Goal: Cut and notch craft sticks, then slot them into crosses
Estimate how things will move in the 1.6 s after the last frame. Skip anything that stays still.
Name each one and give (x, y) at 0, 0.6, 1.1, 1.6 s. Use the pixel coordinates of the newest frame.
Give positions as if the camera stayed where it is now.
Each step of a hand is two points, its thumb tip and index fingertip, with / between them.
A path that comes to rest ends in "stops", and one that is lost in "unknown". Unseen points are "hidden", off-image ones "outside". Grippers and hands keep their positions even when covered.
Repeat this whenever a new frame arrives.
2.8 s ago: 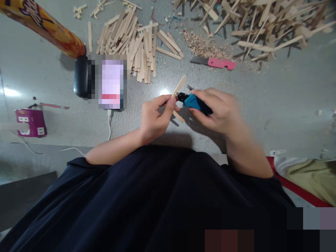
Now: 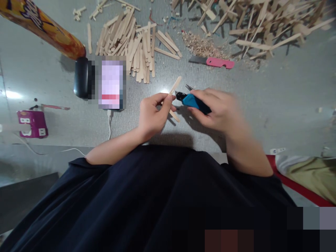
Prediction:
blue utility knife: (194, 102) (217, 78) (223, 79) (214, 78)
wooden craft stick: (174, 88) (183, 89) (211, 142) hidden
wooden craft stick: (174, 115) (172, 115) (177, 164) outside
left hand: (175, 93)/(176, 102) (183, 96)/(182, 109) unknown
right hand: (190, 107)/(187, 93) (208, 87)/(209, 74) (215, 81)/(221, 71) (206, 88)/(208, 75)

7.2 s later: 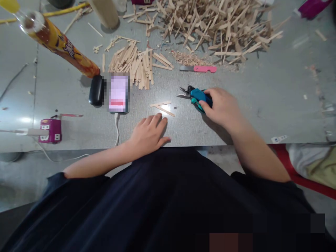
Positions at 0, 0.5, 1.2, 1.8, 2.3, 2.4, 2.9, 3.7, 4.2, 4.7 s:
blue utility knife: (200, 96) (194, 77) (185, 112) (183, 119) (183, 121) (183, 120) (180, 119) (179, 121) (178, 121) (176, 118)
wooden craft stick: (166, 111) (170, 115) (167, 119) (164, 115) stops
left hand: (168, 137)/(166, 120) (167, 143)/(171, 119) (163, 149)/(175, 125) (163, 137)/(175, 124) (163, 146)/(176, 127) (163, 146)/(176, 128) (162, 139)/(177, 126) (161, 136)/(176, 126) (161, 134)/(174, 124) (161, 134)/(174, 122)
right hand: (201, 102)/(200, 96) (197, 76)/(191, 73) (176, 118)/(174, 104) (172, 125)/(169, 118) (174, 125)/(167, 116) (174, 125)/(166, 116) (173, 124)/(162, 115) (171, 126)/(162, 117) (171, 124)/(162, 116) (171, 121)/(159, 112)

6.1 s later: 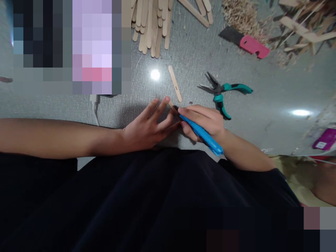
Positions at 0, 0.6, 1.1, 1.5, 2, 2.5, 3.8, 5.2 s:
right hand: (183, 122)/(173, 112) (182, 124)/(174, 112) (182, 123)/(174, 113) (183, 124)/(175, 115) (184, 125)/(175, 117) (185, 124)/(182, 115) (181, 125)/(173, 117) (183, 126)/(177, 121)

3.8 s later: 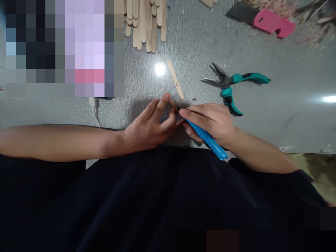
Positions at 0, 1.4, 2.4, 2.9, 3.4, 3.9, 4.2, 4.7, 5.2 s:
left hand: (165, 128)/(186, 121) (165, 127)/(185, 120) (164, 145)/(181, 114) (164, 149)/(176, 114) (160, 149)/(177, 114) (163, 130)/(180, 113) (164, 130)/(176, 112) (163, 128)/(180, 112) (165, 129)/(181, 111)

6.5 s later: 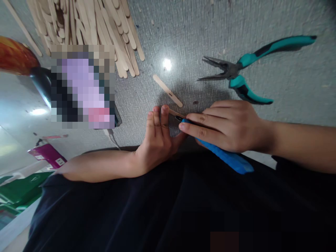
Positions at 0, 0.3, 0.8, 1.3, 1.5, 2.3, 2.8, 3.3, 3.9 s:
blue utility knife: (216, 148) (216, 148) (217, 148) (221, 150) (222, 149) (224, 148) (223, 139) (229, 146) (227, 134)
wooden craft stick: (176, 115) (176, 115) (176, 115) (177, 115) (176, 115) (179, 110) (180, 111) (183, 111) (180, 115)
left hand: (175, 134)/(191, 118) (175, 134)/(189, 117) (175, 134)/(189, 118) (174, 133)/(191, 119) (173, 135)/(189, 118) (179, 153)/(188, 116) (186, 158)/(178, 125) (169, 130)/(173, 124) (167, 129)/(173, 124)
right hand: (192, 132)/(180, 131) (191, 132)/(181, 129) (194, 132)/(184, 130) (195, 131)/(185, 130) (195, 132)/(185, 130) (193, 135)/(185, 131) (192, 130)/(182, 124) (188, 134)/(184, 127) (184, 124)/(185, 118)

